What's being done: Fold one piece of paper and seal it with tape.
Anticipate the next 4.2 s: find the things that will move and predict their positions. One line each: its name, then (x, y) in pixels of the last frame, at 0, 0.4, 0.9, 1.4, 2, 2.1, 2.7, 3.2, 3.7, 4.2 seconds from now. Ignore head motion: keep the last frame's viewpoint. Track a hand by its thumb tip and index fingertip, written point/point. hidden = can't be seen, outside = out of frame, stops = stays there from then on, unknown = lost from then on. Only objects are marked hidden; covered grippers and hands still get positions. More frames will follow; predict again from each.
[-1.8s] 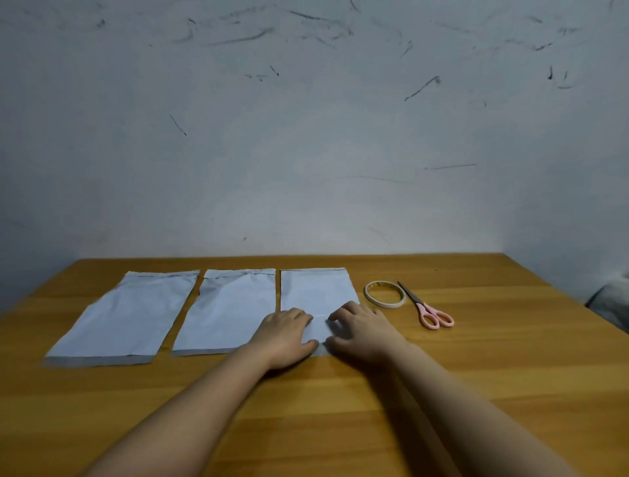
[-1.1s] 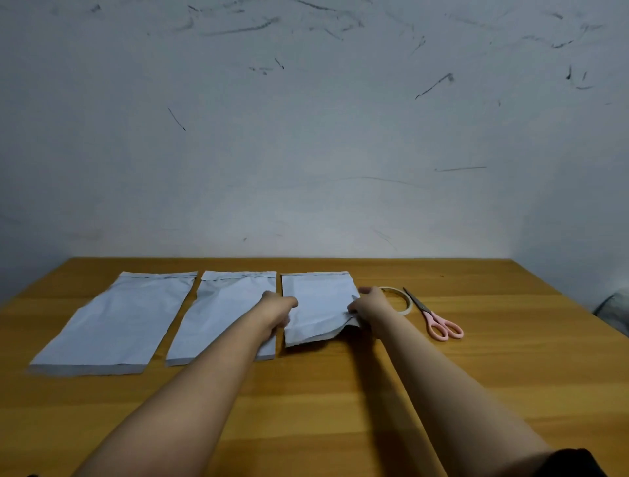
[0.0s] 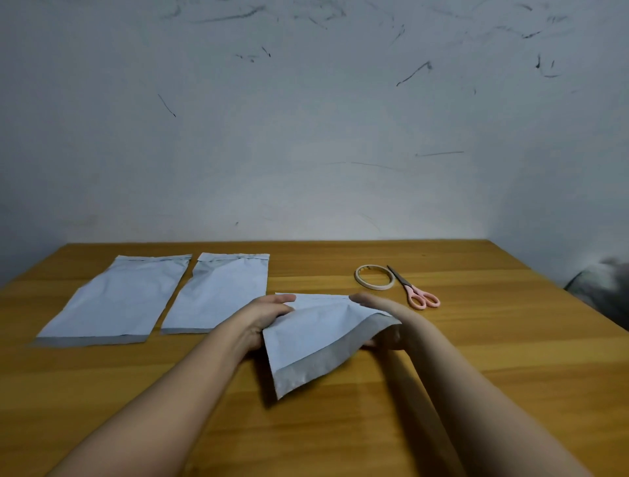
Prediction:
white paper sheet with gray edge strip: (319, 332) (325, 385) (321, 394) (330, 395) (330, 395) (330, 395) (323, 388) (321, 373) (325, 352) (320, 328)
left hand: (297, 311)/(300, 299) (296, 342)/(284, 306) (295, 342)/(281, 315) (326, 353)/(311, 311) (322, 362)/(311, 312) (326, 375)/(321, 333) (317, 429)/(318, 402) (313, 416)/(309, 395) (294, 368)/(298, 338) (289, 325)/(293, 322)
right hand: (347, 299)/(347, 316) (335, 328)/(352, 305) (337, 323)/(349, 291) (320, 334)/(327, 308) (322, 349)/(330, 312) (320, 359)/(320, 328) outside/(314, 415) (327, 405)/(333, 408) (321, 325)/(328, 331) (354, 305)/(358, 309)

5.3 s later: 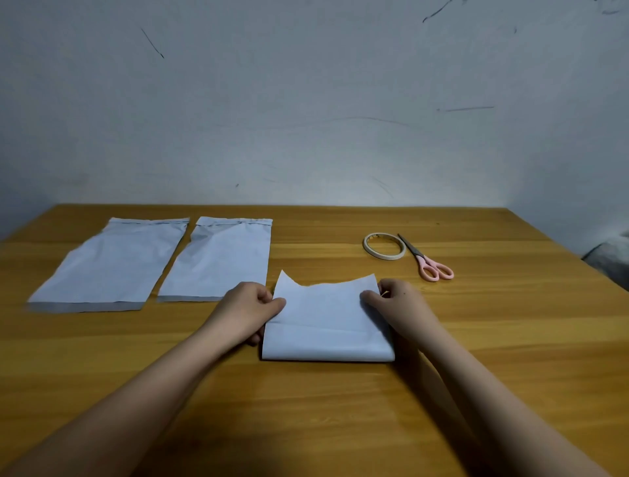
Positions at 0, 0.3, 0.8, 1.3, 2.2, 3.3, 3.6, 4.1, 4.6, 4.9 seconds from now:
white paper sheet with gray edge strip: (327, 321) (327, 322) (331, 326) (325, 326) (332, 333) stops
left hand: (283, 296)/(271, 312) (285, 297)/(268, 298) (324, 326)/(314, 286) (321, 325)/(313, 287) (299, 300)/(295, 287) (303, 300)/(299, 286) (293, 295)/(295, 295) (289, 308)/(291, 314) (298, 297)/(295, 291) (287, 308)/(293, 290)
right hand: (363, 290)/(370, 303) (361, 296)/(370, 288) (348, 292)/(349, 273) (331, 321)/(331, 293) (338, 305)/(335, 288) (340, 297)/(342, 293) (347, 300)/(346, 291) (358, 308)/(351, 312) (347, 306)/(347, 288) (348, 317)/(348, 295)

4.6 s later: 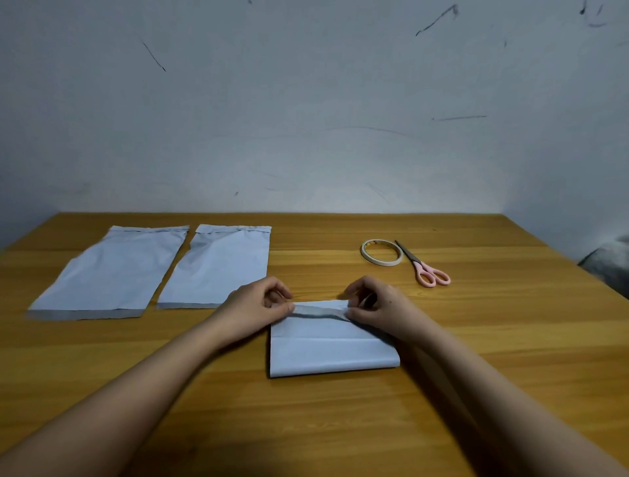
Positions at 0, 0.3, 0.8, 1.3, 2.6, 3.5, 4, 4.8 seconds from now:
left hand: (296, 303)/(293, 297) (285, 314)/(291, 296) (280, 310)/(286, 304) (272, 307)/(280, 317) (299, 299)/(299, 297) (291, 299)/(301, 301) (297, 303)/(303, 302) (293, 314)/(288, 313)
right hand: (344, 312)/(345, 294) (345, 323)/(345, 301) (356, 301)/(357, 299) (368, 308)/(362, 310) (323, 308)/(327, 309) (347, 293)/(344, 291) (345, 302)/(342, 294) (349, 307)/(358, 315)

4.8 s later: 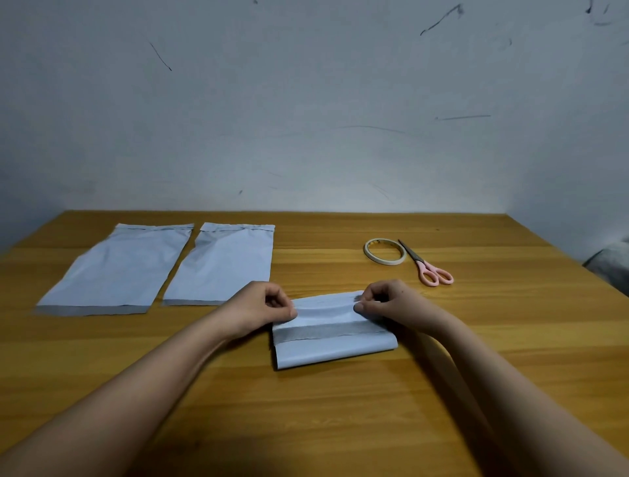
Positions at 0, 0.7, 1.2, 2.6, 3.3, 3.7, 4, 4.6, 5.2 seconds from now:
thin white tape roll: (384, 252) (384, 252) (384, 252) (384, 252) (385, 248) (383, 251) (375, 239) (342, 245) (326, 243)
left hand: (297, 312)/(291, 311) (298, 314)/(296, 314) (292, 316)/(291, 311) (320, 286)/(327, 287) (369, 255)/(373, 243) (369, 257)/(376, 246) (360, 237)/(358, 235) (329, 241)/(346, 248) (316, 235)/(317, 222)
right hand: (352, 305)/(361, 313) (344, 307)/(349, 311) (355, 307)/(358, 310) (385, 269)/(378, 272) (387, 255)/(390, 249) (386, 255)/(385, 252) (379, 245)/(389, 243) (353, 241)/(351, 241) (334, 250)/(332, 248)

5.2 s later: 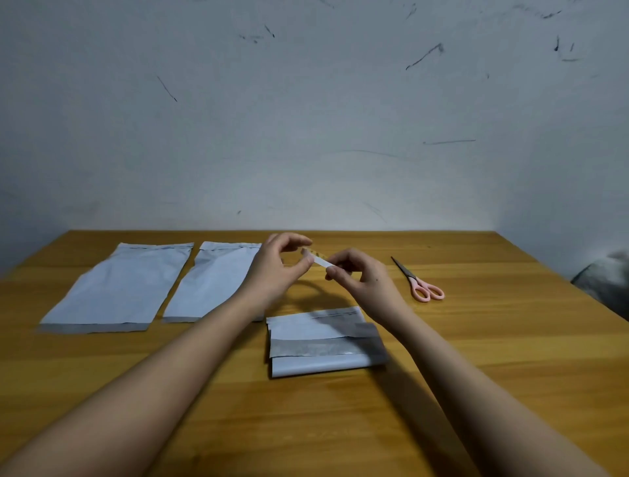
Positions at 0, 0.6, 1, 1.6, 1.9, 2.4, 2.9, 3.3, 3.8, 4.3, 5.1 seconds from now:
thin white tape roll: (320, 261) (341, 251) (346, 251) (341, 251) (344, 250) (349, 249) (347, 251) (348, 248) (347, 249) (346, 250) (340, 258)
left hand: (311, 253)/(311, 240) (323, 266)/(322, 235) (321, 255)/(330, 240) (324, 254)/(321, 251) (326, 256)/(327, 232) (326, 266)/(332, 233) (319, 267)/(330, 245) (318, 271)/(330, 230) (318, 272)/(331, 240) (318, 266)/(328, 228) (322, 251)/(320, 254)
right hand: (327, 267)/(326, 265) (332, 258)/(334, 254) (334, 259)/(336, 256) (325, 261)/(328, 259) (330, 256)/(333, 255) (335, 254)/(338, 253) (333, 256)/(336, 256) (334, 251)/(337, 253) (333, 255)/(337, 256) (333, 257)/(336, 258) (330, 265)/(333, 264)

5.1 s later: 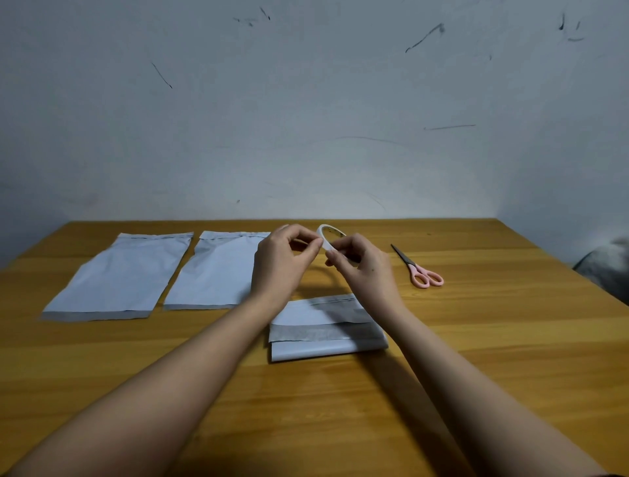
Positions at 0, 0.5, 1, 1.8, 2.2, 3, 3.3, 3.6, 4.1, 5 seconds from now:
thin white tape roll: (337, 244) (348, 290) (353, 314) hidden hidden (339, 341) (341, 344) (343, 343) (350, 338) (373, 343)
left hand: (319, 237)/(318, 241) (308, 268)/(303, 271) (297, 313)/(288, 318) (283, 338)/(272, 335) (285, 337)/(271, 336) (282, 336)/(267, 335) (284, 309)/(282, 312) (291, 344)/(306, 331) (311, 373)/(310, 327) (320, 376)/(319, 325)
right hand: (328, 251)/(331, 250) (326, 278)/(325, 270) (319, 306)/(320, 309) (303, 323)/(297, 331) (298, 325)/(293, 331) (298, 332)/(294, 337) (298, 333)/(293, 339) (300, 335)/(293, 330) (317, 318)/(301, 313) (332, 327)/(329, 331)

